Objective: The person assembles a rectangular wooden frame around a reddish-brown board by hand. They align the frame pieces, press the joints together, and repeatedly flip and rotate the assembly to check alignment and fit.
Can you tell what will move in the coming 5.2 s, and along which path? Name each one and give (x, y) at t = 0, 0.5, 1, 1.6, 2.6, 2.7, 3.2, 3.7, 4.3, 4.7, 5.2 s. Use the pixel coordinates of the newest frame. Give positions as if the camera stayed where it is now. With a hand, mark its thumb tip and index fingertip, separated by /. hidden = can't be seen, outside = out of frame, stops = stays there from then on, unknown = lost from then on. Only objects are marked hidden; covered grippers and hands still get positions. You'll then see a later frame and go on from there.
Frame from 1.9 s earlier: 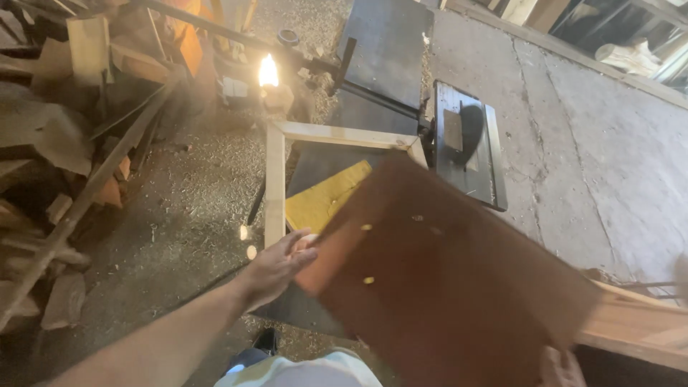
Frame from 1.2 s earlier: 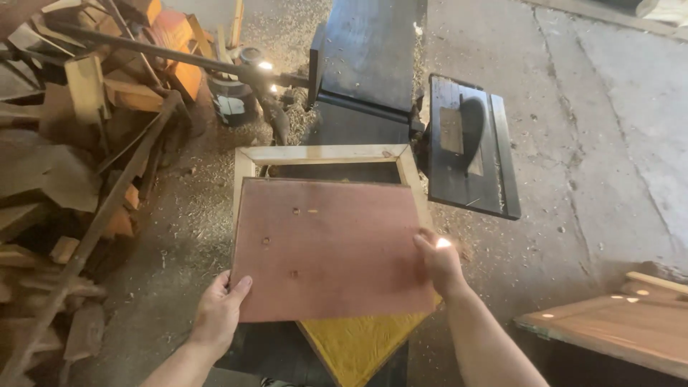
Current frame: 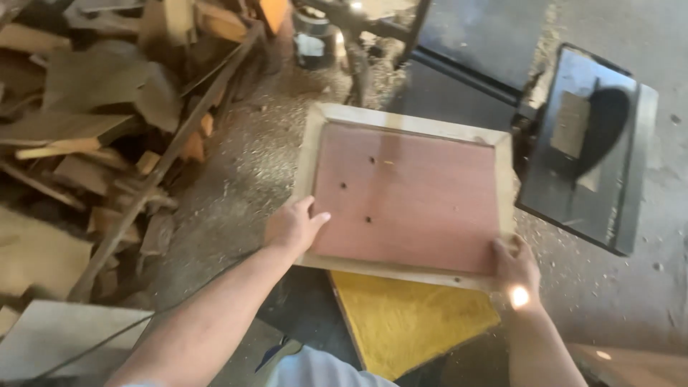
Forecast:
reddish-brown plywood board: (406, 198) (396, 202) (396, 198) (389, 199) (386, 228) (381, 246) (378, 285) (380, 287) (376, 284) stops
rectangular pale wooden frame: (406, 198) (399, 198) (399, 196) (394, 197) (389, 227) (384, 245) (378, 283) stops
left hand: (328, 217)/(313, 202) (322, 256)/(309, 240) (310, 257)/(311, 226) (304, 247)/(306, 225) (280, 245)/(265, 226) (273, 261)/(258, 239) (270, 282)/(257, 255) (274, 294)/(262, 254) (265, 322)/(269, 276) (264, 323)/(266, 277) (264, 320)/(265, 283)
right hand: (489, 239)/(511, 238) (478, 250)/(503, 233) (463, 277)/(501, 234) (457, 277)/(492, 237) (497, 286)/(492, 297) (494, 309)/(495, 336) (471, 371)/(464, 380) (454, 379)/(486, 362) outside/(467, 372) outside/(465, 371) outside/(463, 372)

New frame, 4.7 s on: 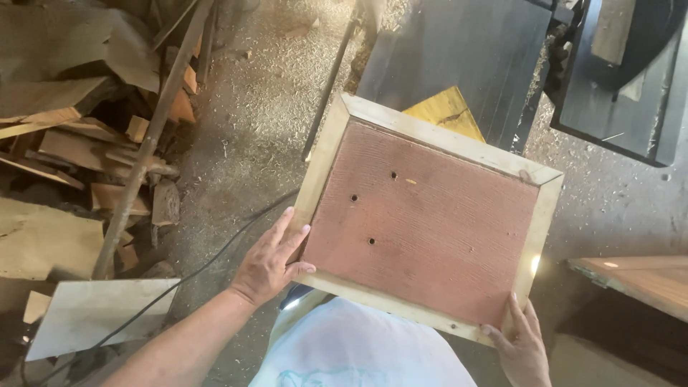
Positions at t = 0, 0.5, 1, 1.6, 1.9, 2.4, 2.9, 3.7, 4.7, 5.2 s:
reddish-brown plywood board: (421, 221) (419, 221) (415, 220) (419, 222) (422, 227) (425, 223) (429, 227) (408, 217) (450, 231) (485, 192)
rectangular pale wooden frame: (421, 220) (423, 216) (420, 215) (404, 214) (397, 217) (395, 213) (421, 220) (435, 210) (419, 215) (403, 226)
left hand: (314, 271)/(307, 226) (313, 269)/(307, 232) (311, 265)/(305, 228) (314, 269)/(309, 232) (314, 268)/(308, 229) (313, 265)/(311, 228) (310, 265)/(307, 227) (285, 272)/(290, 250) (292, 262)/(293, 233) (396, 217)/(321, 18)
right hand: (483, 325)/(513, 292) (481, 325)/(512, 293) (479, 324)/(509, 294) (485, 328)/(508, 299) (493, 329)/(512, 301) (509, 329)/(505, 301) (495, 331)/(507, 304) (473, 322)/(496, 311) (552, 328)/(549, 313) unknown

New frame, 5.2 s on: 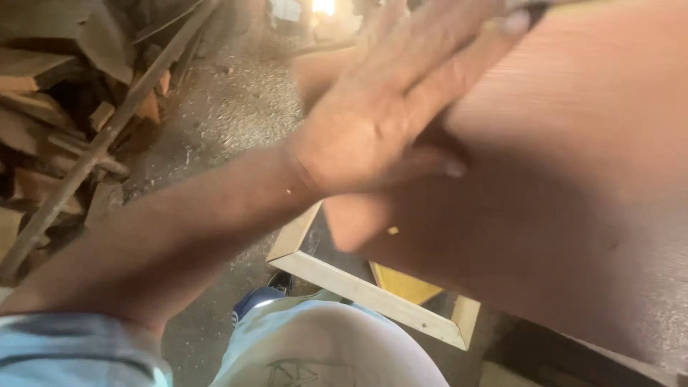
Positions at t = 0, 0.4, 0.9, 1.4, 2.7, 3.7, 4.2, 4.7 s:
reddish-brown plywood board: (474, 199) (542, 135) (394, 90) (425, 180) (413, 228) (412, 226) (405, 220) (404, 224)
rectangular pale wooden frame: (382, 247) (382, 247) (382, 247) (382, 247) (385, 233) (403, 232) (404, 226) (400, 230)
left hand: (468, 175)/(494, 33) (400, 119)/(415, 71) (336, 139)/(324, 122) (331, 183)/(346, 181) (356, 251)/(350, 232) (352, 261)/(353, 286) (303, 233)/(305, 213) (311, 249)/(312, 219)

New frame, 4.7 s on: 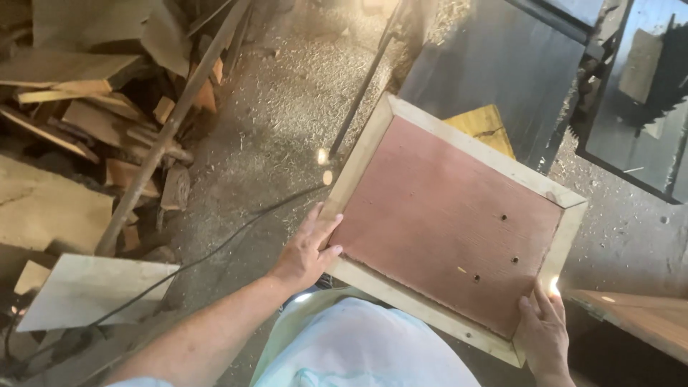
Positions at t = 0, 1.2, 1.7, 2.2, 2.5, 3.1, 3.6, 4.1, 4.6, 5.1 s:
reddish-brown plywood board: (447, 224) (461, 228) (466, 227) (468, 229) (467, 229) (462, 223) (464, 228) (451, 226) (478, 229) (545, 212)
rectangular pale wooden frame: (446, 226) (423, 223) (425, 219) (434, 226) (435, 228) (440, 222) (453, 229) (444, 228) (471, 228) (539, 199)
left hand: (340, 249)/(341, 216) (378, 222)/(374, 183) (384, 218)/(357, 166) (389, 217)/(357, 169) (391, 218)/(357, 169) (384, 220)/(353, 168) (377, 214)/(346, 164) (374, 188)/(344, 163) (386, 191)/(358, 152) (409, 170)/(391, 131)
right hand: (524, 298)/(534, 282) (531, 297)/(540, 298) (543, 299)/(544, 298) (524, 332)/(562, 317) (527, 332)/(563, 317) (531, 326)/(547, 308) (532, 311)/(527, 301) (544, 279)/(537, 288) (591, 290)/(582, 294) (664, 319)/(670, 345)

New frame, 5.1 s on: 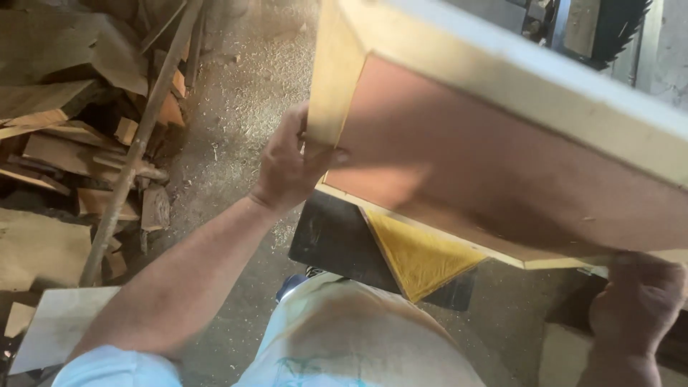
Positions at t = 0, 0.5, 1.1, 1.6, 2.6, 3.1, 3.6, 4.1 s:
reddish-brown plywood board: (484, 172) (483, 196) (492, 193) (512, 214) (483, 209) (506, 222) (463, 235) (456, 228)
rectangular pale wooden frame: (484, 161) (484, 185) (502, 184) (513, 200) (484, 198) (515, 213) (469, 220) (457, 212)
left hand: (345, 151)/(322, 114) (337, 162)/(312, 136) (339, 155)/(318, 120) (378, 90)/(335, 54) (357, 109)/(326, 73) (357, 128)/(327, 78) (325, 155)/(327, 114) (347, 168)/(331, 126)
right hand: (614, 259)/(620, 282) (608, 265)/(624, 294) (641, 264)/(631, 257) outside/(683, 250) outside (670, 248)/outside (600, 210)/(614, 196) (557, 223)/(579, 241)

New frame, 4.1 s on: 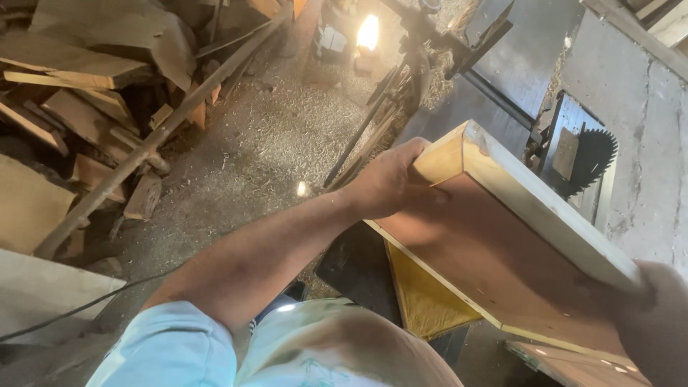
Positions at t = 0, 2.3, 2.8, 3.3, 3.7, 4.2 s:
reddish-brown plywood board: (511, 269) hidden hidden outside outside (418, 360)
rectangular pale wooden frame: (514, 256) (558, 265) (551, 257) (569, 260) (561, 257) (541, 260)
left hand: (444, 201)/(436, 168) (442, 186)/(436, 176) (454, 181)/(445, 168) (454, 177)/(437, 162) (456, 176)/(440, 160) (444, 190)/(425, 176)

